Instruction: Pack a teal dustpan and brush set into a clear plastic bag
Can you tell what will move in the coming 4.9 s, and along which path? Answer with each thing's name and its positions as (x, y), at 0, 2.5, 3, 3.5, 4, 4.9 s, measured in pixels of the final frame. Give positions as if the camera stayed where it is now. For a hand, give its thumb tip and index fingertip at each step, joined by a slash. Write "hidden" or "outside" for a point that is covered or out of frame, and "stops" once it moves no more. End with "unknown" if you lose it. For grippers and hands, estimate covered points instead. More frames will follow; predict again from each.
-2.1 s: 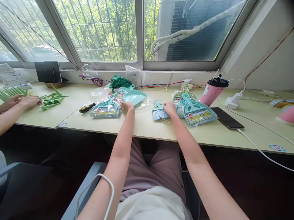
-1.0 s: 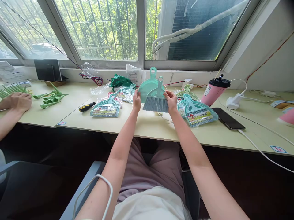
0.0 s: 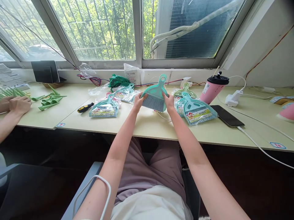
teal dustpan: (155, 97) (155, 99) (156, 100) (153, 96) (147, 93) (148, 91)
teal hand brush: (155, 98) (155, 99) (155, 100) (153, 97) (147, 94) (148, 93)
left hand: (148, 94)/(148, 95) (150, 94)/(148, 98) (151, 96)/(145, 101) (147, 94)/(144, 96) (140, 91)/(139, 93) (141, 91)/(141, 91)
right hand: (162, 92)/(162, 95) (161, 90)/(161, 97) (161, 92)/(161, 95) (160, 93)/(159, 94) (161, 97)/(159, 91) (159, 98)/(157, 95)

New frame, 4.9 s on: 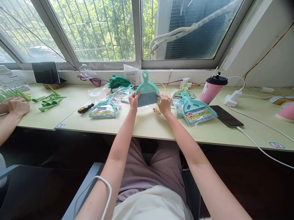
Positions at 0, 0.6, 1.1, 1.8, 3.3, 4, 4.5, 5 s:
teal dustpan: (147, 92) (141, 90) (138, 91) (135, 91) (151, 95) stops
teal hand brush: (147, 94) (141, 92) (138, 92) (137, 91) (150, 95) stops
colorful label card: (157, 110) (157, 110) (157, 107) (160, 96) (156, 99) stops
left hand: (140, 92)/(141, 92) (134, 91)/(134, 92) (130, 91)/(130, 93) (138, 96)/(134, 91) (153, 104)/(149, 95) stops
right hand: (159, 99)/(156, 96) (160, 100)/(158, 98) (158, 107)/(159, 101) (159, 94)/(160, 94) (156, 98)/(160, 103) (155, 96)/(158, 97) stops

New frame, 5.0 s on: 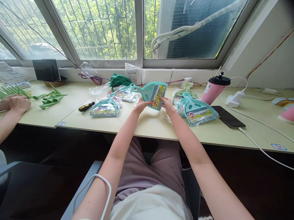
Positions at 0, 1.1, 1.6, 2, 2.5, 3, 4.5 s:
teal dustpan: (153, 94) (157, 91) (162, 90) (162, 91) (158, 98) (156, 99) (157, 92)
teal hand brush: (153, 94) (156, 91) (162, 90) (162, 91) (157, 98) (155, 98) (156, 92)
colorful label card: (158, 97) (162, 95) (166, 94) (166, 94) (162, 98) (161, 99) (162, 95)
clear plastic bag: hidden hidden (144, 98) (143, 98) (137, 95) (131, 91) (140, 75)
left hand: (154, 104)/(151, 95) (145, 90)/(148, 90) (146, 105)/(150, 102) (139, 103)/(142, 105) (134, 103)/(137, 103) (133, 99)/(134, 98) (142, 94)/(143, 88)
right hand: (158, 97)/(159, 98) (160, 96)/(161, 95) (165, 95)/(166, 95) (166, 95)/(166, 95) (162, 100)/(164, 100) (160, 101)/(162, 101) (160, 95)/(161, 96)

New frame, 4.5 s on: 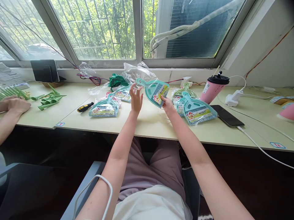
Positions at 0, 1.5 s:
teal dustpan: (156, 92) (160, 87)
teal hand brush: (155, 92) (160, 87)
clear plastic bag: (139, 75) (153, 79)
left hand: (141, 93)/(142, 88) (157, 100)/(151, 90)

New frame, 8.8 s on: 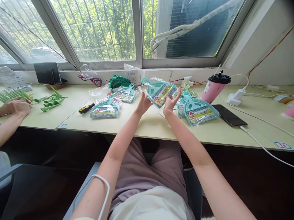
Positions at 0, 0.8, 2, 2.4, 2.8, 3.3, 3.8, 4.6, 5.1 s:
teal dustpan: (159, 92) (160, 91) (148, 93) (147, 93) (148, 96) (149, 97) (149, 95) (149, 93) (145, 92)
teal hand brush: (159, 92) (159, 91) (148, 93) (147, 93) (148, 95) (149, 96) (149, 94) (149, 92) (145, 92)
colorful label card: (164, 95) (163, 95) (151, 96) (149, 96) (150, 99) (151, 101) (150, 99) (152, 96) (147, 96)
clear plastic bag: (159, 93) (159, 93) (150, 95) (148, 95) (149, 97) (150, 99) (149, 97) (150, 95) (146, 95)
left hand: (146, 90)/(154, 92) (156, 99)/(156, 96) (142, 99)/(142, 96) unknown
right hand: (167, 93)/(178, 86) (168, 93)/(178, 85) (162, 97)/(166, 85) (158, 95)/(160, 87) (160, 92)/(161, 93) (158, 97)/(163, 88) (153, 102)/(159, 90) (155, 97)/(162, 91) (166, 94)/(163, 86)

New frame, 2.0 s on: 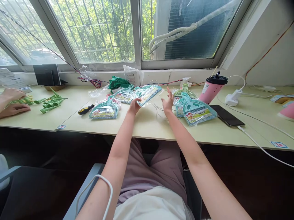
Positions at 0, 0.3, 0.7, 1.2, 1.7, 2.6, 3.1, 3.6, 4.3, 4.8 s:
right hand: (161, 98)/(164, 86) (157, 96)/(159, 88) (158, 93)/(159, 94) (156, 98)/(162, 88) (152, 103)/(157, 91) (154, 98)/(160, 92) (164, 95)/(162, 87) (158, 95)/(158, 95) (164, 93)/(163, 93) unknown

